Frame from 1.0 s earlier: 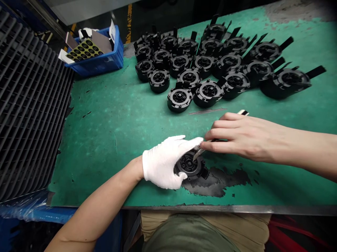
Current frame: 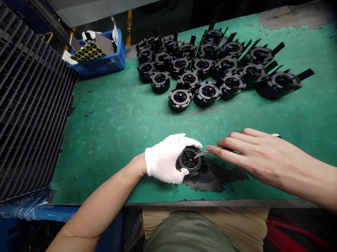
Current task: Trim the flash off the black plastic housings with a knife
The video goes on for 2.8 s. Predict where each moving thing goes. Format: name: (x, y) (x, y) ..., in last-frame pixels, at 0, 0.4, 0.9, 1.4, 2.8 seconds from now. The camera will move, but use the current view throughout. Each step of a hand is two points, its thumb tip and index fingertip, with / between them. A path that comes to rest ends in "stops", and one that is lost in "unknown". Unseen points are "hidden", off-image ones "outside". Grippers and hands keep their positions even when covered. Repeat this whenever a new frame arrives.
slim metal trimming knife: (209, 152) (213, 158) (212, 158) (212, 158) (213, 162)
right hand: (233, 149)/(206, 151) (227, 166)/(213, 157) (227, 166)/(211, 154) (229, 167)/(211, 154) (225, 174)/(214, 159)

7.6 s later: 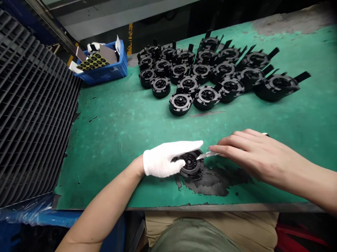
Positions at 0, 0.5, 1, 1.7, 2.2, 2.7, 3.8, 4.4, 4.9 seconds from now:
round black plastic housing: (190, 162) (189, 163) (189, 163) (190, 163) (189, 152) (193, 157) stops
slim metal trimming knife: (212, 154) (207, 157) (206, 157) (211, 162) (202, 175) (213, 164) (208, 163) stops
left hand: (185, 164)/(203, 145) (184, 163)/(204, 148) (183, 163)/(204, 149) (184, 162)/(204, 148) (188, 165)/(196, 136) (202, 188)/(193, 151) (200, 180)/(196, 154) (200, 180)/(196, 155) (200, 180)/(195, 158)
right hand: (233, 149)/(210, 149) (227, 151)/(204, 152) (227, 151)/(202, 151) (238, 159)/(210, 156) (212, 180)/(194, 168) (221, 172)/(214, 166) (225, 166)/(211, 164) (227, 168)/(211, 163) (233, 166)/(209, 166)

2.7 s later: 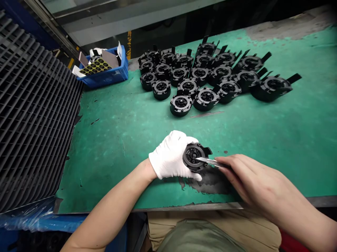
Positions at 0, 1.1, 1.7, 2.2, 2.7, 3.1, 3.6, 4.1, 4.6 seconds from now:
left hand: (205, 187)/(195, 151) (203, 179)/(198, 154) (203, 179)/(198, 154) (203, 179)/(198, 158) (204, 180)/(199, 157) (204, 181)/(197, 155) (203, 180)/(199, 153) stops
right hand: (223, 170)/(216, 165) (227, 164)/(214, 163) (229, 166)/(213, 162) (235, 164)/(211, 165) (228, 162)/(216, 159) (230, 173)/(215, 167) (236, 169)/(212, 163) (223, 170)/(215, 164) (228, 168)/(213, 166)

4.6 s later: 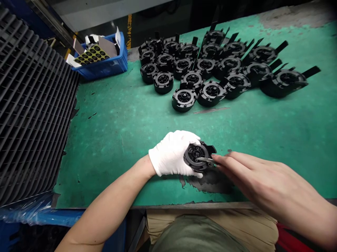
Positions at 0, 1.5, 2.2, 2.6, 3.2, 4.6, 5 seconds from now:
round black plastic housing: (198, 155) (197, 155) (197, 154) (197, 154) (198, 154) (200, 158) (201, 164)
slim metal trimming knife: (212, 161) (214, 162) (224, 158) (217, 164) (212, 169) (232, 159) (221, 157)
left hand: (205, 179)/(200, 149) (204, 180)/(199, 150) (201, 181)/(195, 149) (201, 184)/(196, 148) (202, 183)/(197, 150) (204, 180)/(205, 144) (199, 162)/(207, 147)
right hand: (231, 167)/(216, 164) (226, 167)/(230, 177) (230, 163)/(231, 167) (224, 170)/(221, 169) (224, 179)/(219, 183) (237, 165)/(229, 158) (237, 159)/(221, 156)

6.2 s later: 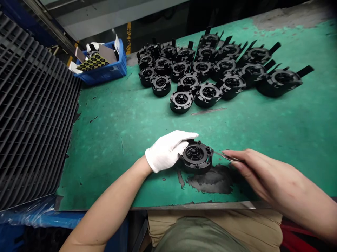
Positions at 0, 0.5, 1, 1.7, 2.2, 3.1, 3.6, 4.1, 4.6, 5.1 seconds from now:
round black plastic housing: (196, 155) (201, 165) (208, 161) (205, 161) (205, 161) (205, 161) (204, 161) (200, 153) (196, 157) (196, 157)
slim metal trimming knife: (228, 157) (239, 181) (229, 160) (228, 162) (226, 159) (227, 163) (224, 166) (230, 163) (217, 154) (215, 156)
left hand: (188, 144)/(198, 137) (203, 193)/(209, 149) (207, 187)/(208, 146) (222, 190)/(207, 159) (224, 190)/(208, 159) (221, 191)/(207, 159) (211, 189)/(210, 156) (209, 184)/(189, 157) (201, 186)/(204, 140) (201, 185)/(202, 142)
right hand: (232, 164)/(222, 157) (235, 188)/(227, 174) (231, 166)/(219, 152) (234, 168)/(225, 159) (239, 164)/(228, 158) (257, 170)/(228, 161) (260, 175)/(227, 163) (239, 173)/(228, 161) (228, 159)/(216, 152) (238, 157)/(214, 157)

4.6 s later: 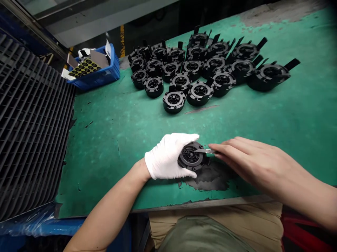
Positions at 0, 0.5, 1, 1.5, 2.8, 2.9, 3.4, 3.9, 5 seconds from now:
slim metal trimming knife: (212, 151) (210, 154) (220, 155) (212, 149) (217, 151) (221, 151) (211, 155) (209, 156) (216, 151)
left hand: (198, 184)/(199, 138) (198, 183)/(197, 140) (203, 185)/(186, 145) (203, 181)/(192, 140) (205, 179)/(194, 138) (206, 179)/(193, 133) (197, 178)/(203, 138) (198, 179)/(204, 139) (205, 176)/(194, 143)
right hand: (222, 155)/(210, 149) (232, 153)/(209, 155) (231, 161)/(222, 151) (230, 155)/(208, 149) (235, 160)/(211, 151) (231, 160)/(216, 150) (221, 163)/(211, 154) (230, 165)/(211, 156) (223, 159)/(216, 152)

